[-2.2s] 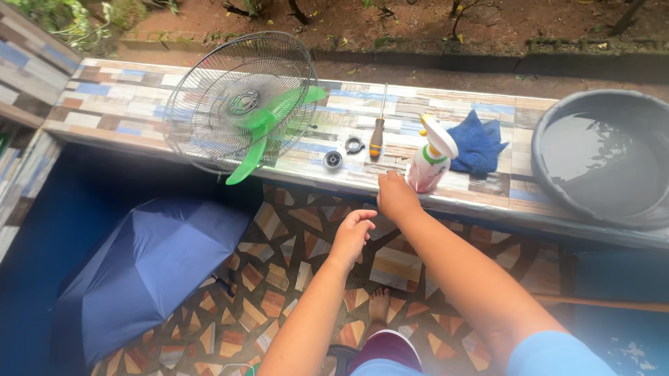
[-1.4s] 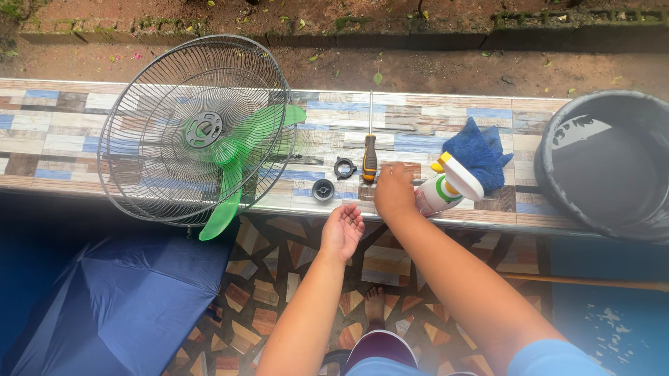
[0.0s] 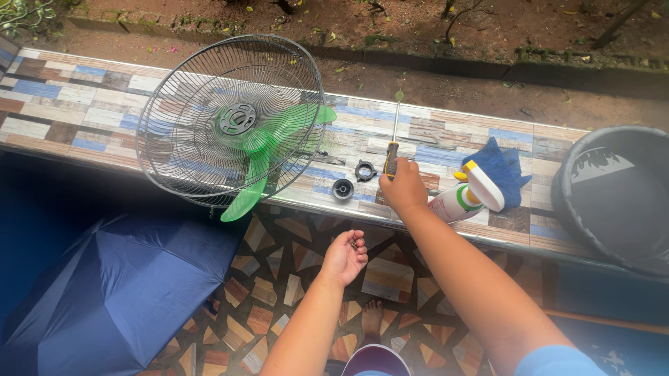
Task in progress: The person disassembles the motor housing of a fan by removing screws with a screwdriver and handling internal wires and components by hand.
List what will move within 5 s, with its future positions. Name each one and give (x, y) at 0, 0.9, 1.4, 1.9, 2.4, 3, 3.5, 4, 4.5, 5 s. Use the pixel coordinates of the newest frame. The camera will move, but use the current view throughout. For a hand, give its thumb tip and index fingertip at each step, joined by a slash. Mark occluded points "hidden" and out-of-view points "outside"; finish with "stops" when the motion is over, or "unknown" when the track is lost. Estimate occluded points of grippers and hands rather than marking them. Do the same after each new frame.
screwdriver with black and orange handle: (392, 151) outside outside outside outside outside outside outside outside outside
small metal screws: (353, 243) (312, 314) outside outside outside outside outside outside outside hidden
left hand: (353, 232)/(359, 235) (304, 304)/(313, 310) outside outside outside outside outside outside outside outside
right hand: (383, 176)/(398, 161) (393, 364)/(385, 346) outside outside outside outside outside outside outside outside

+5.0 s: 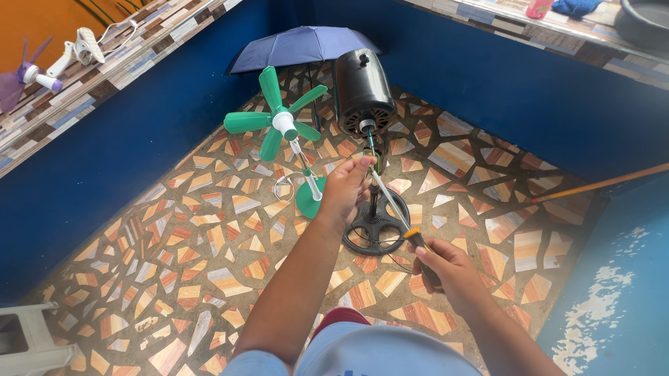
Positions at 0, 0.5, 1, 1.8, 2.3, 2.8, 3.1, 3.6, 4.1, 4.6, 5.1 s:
screwdriver with black and orange handle: (412, 234) (401, 204) (391, 199) (389, 197) (388, 194) (388, 196) (389, 194) (389, 193) (382, 201) (387, 202) (389, 203)
left hand: (365, 159)/(373, 163) (377, 134)/(388, 136) (376, 132)/(385, 138) (375, 130)/(384, 139) (373, 131)/(381, 142) (383, 149)/(386, 157) (384, 146)/(381, 157) (354, 70)/(358, 72) (379, 85)/(378, 90) stops
right hand: (421, 248)/(412, 251) (399, 223)/(397, 224) (384, 219)/(386, 223) (384, 216)/(386, 219) (383, 213)/(386, 219) (384, 216)/(388, 214) (386, 217)/(394, 213) (397, 213)/(390, 214) (394, 216)/(383, 219) (398, 218)/(386, 220) (403, 216)/(390, 218)

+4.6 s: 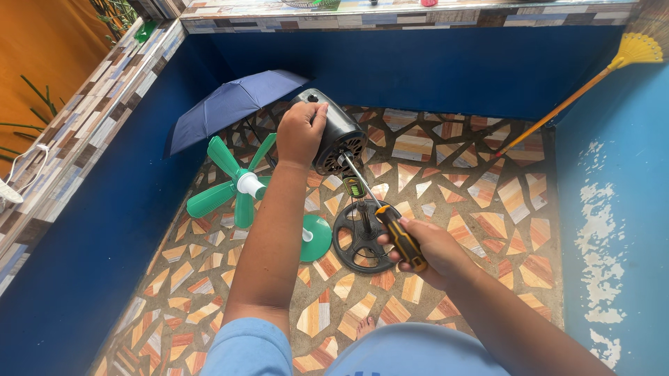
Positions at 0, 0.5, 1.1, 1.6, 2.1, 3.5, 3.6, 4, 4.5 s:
left hand: (325, 106)/(324, 111) (325, 107)/(324, 112) (326, 107)/(324, 111) (326, 108)/(324, 114) (327, 109)/(325, 113) (324, 108)/(323, 113) (326, 108)/(323, 113) (290, 123)/(296, 117) (324, 171)/(333, 176)

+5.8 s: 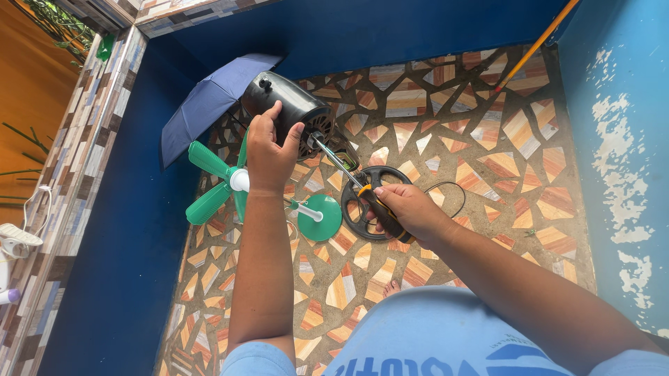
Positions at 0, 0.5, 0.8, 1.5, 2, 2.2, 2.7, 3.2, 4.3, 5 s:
screwdriver with black and orange handle: (365, 190) (358, 189) (357, 187) (359, 187) (372, 180) (365, 179) (358, 174) (362, 175) (362, 173) (359, 179)
left hand: (303, 125)/(280, 104) (304, 124)/(281, 105) (304, 125)/(280, 106) (303, 124)/(280, 106) (266, 134)/(269, 124) (331, 169)/(345, 176) (348, 156)/(355, 166) (350, 155)/(356, 164) (345, 157)/(358, 160) (340, 159)/(355, 161)
right hand: (378, 189)/(365, 202) (373, 192)/(360, 204) (371, 187)/(357, 201) (364, 203)/(369, 201) (381, 196)/(382, 196) (390, 183)/(378, 196) (379, 212)/(379, 190) (379, 213)/(382, 185) (392, 195)/(384, 186) (381, 212)/(371, 192)

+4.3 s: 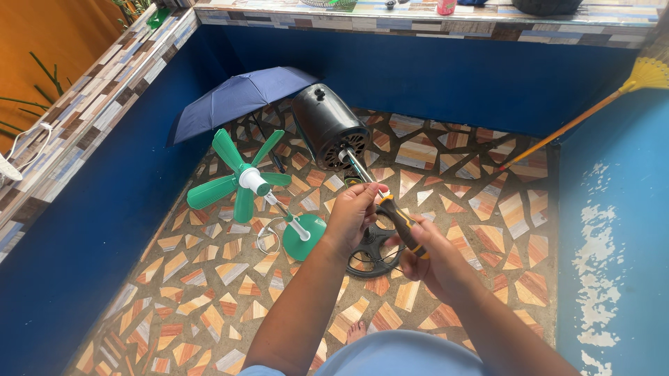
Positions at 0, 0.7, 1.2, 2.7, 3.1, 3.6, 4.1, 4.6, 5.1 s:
screwdriver with black and orange handle: (386, 202) (383, 206) (383, 208) (396, 213) (393, 216) (400, 215) (410, 220) (397, 213) (399, 241)
left hand: (375, 183)/(384, 189) (370, 182)/(382, 189) (370, 185)/(382, 193) (347, 120)/(353, 119) (347, 122)/(354, 120) (352, 124)/(357, 122) (328, 116)/(339, 111) (315, 182)/(324, 188) (321, 183)/(331, 182)
right hand: (411, 229)/(402, 219) (397, 241)/(389, 221) (399, 236)/(396, 213) (397, 231)/(408, 214) (391, 237)/(395, 227) (407, 224)/(393, 227) (428, 225)/(397, 231) (415, 219)/(391, 231) (406, 262)/(404, 246)

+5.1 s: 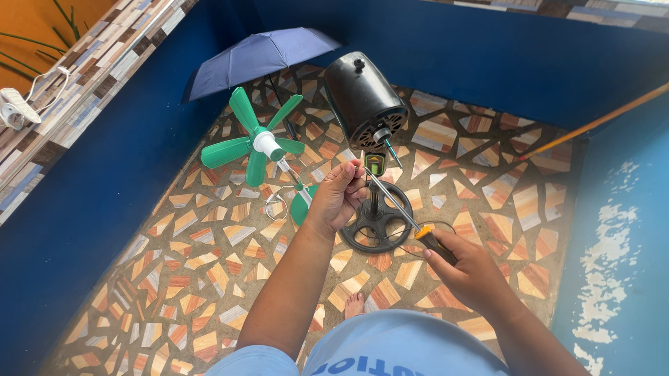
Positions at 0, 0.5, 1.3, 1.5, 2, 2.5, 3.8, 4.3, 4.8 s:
screwdriver with black and orange handle: (423, 232) (428, 240) (429, 242) (417, 227) (410, 220) (412, 220) (405, 212) (402, 207) (401, 213)
small metal screws: (364, 168) (364, 178) (369, 188) hidden hidden hidden hidden hidden hidden
left hand: (348, 164)/(358, 164) (357, 171)/(366, 176) (371, 181)/(365, 187) (369, 157)/(373, 167) (373, 155)/(375, 155) (374, 151)/(376, 151) (367, 142)/(373, 144) (362, 153)/(368, 155) (377, 158)/(379, 165)
right hand: (429, 255)/(427, 238) (433, 263)/(432, 239) (436, 264)/(437, 236) (418, 246)/(420, 228) (408, 238)/(415, 224) (412, 237)/(415, 226) (405, 227)/(408, 220) (402, 223)/(398, 219) (400, 232)/(403, 229)

